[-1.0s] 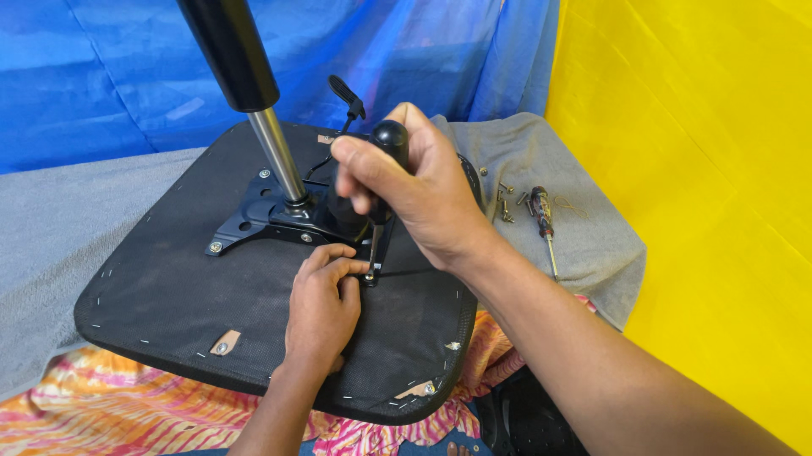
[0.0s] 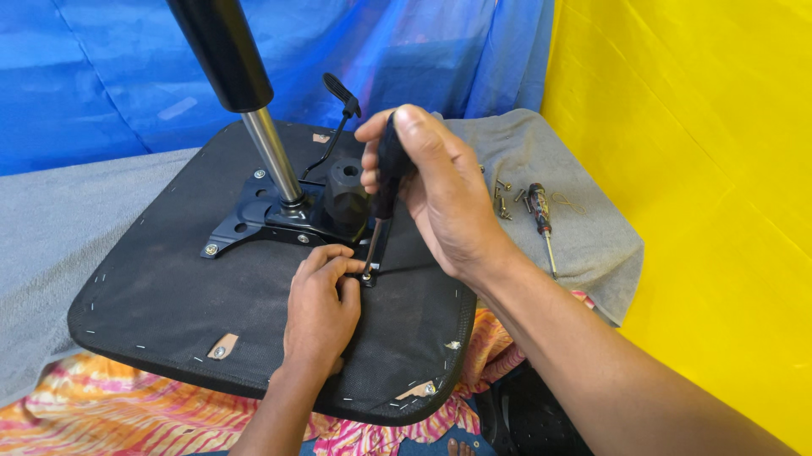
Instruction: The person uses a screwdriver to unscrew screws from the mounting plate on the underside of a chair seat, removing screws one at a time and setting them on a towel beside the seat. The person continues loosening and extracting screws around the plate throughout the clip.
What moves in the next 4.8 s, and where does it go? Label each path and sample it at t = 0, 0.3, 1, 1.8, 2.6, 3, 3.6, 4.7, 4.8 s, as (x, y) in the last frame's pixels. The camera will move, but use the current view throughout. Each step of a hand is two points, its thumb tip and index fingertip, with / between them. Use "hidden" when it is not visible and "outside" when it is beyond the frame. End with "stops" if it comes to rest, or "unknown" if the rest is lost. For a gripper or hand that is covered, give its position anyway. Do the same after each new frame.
black-handled screwdriver: (386, 193) (396, 200) (385, 193) (368, 189) (367, 183) (362, 183) (363, 183) (382, 187) (382, 187)
left hand: (347, 277)/(359, 267) (348, 278)/(362, 266) (352, 279)/(362, 266) (353, 280)/(365, 267) (373, 276)/(365, 268) stops
right hand: (409, 113)/(366, 131) (373, 130)/(397, 147) (407, 104)/(359, 152) (371, 84)/(344, 149) (371, 87)/(335, 145) (362, 93)/(328, 144) (375, 106)/(321, 149) (375, 120)/(362, 161) (376, 121)/(364, 162)

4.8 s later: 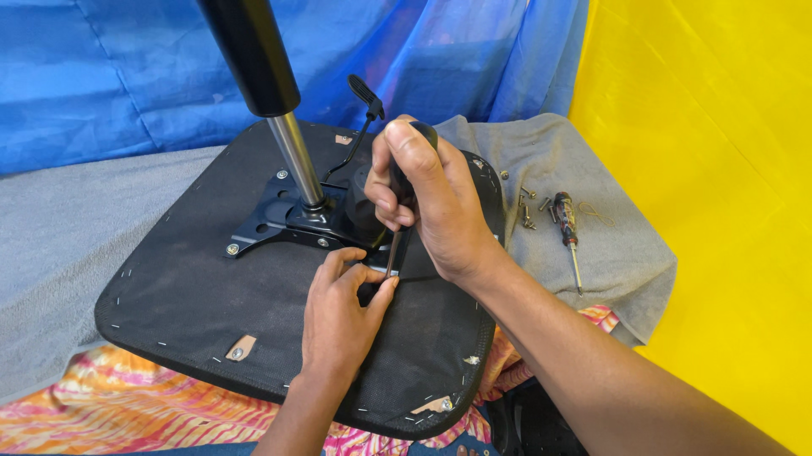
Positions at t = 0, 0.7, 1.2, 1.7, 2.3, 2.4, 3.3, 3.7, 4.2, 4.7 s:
black-handled screwdriver: (402, 195) (403, 198) (414, 193) (395, 201) (388, 204) (389, 195) (407, 204) (407, 190) (410, 188) (414, 182)
right hand: (399, 128)/(384, 169) (437, 113)/(367, 163) (459, 103)/(383, 145) (377, 119)/(383, 143) (373, 113)/(359, 147) (370, 118)/(365, 151) (390, 130)/(403, 154) (427, 104)/(391, 147) (423, 94)/(394, 159) (421, 80)/(399, 169)

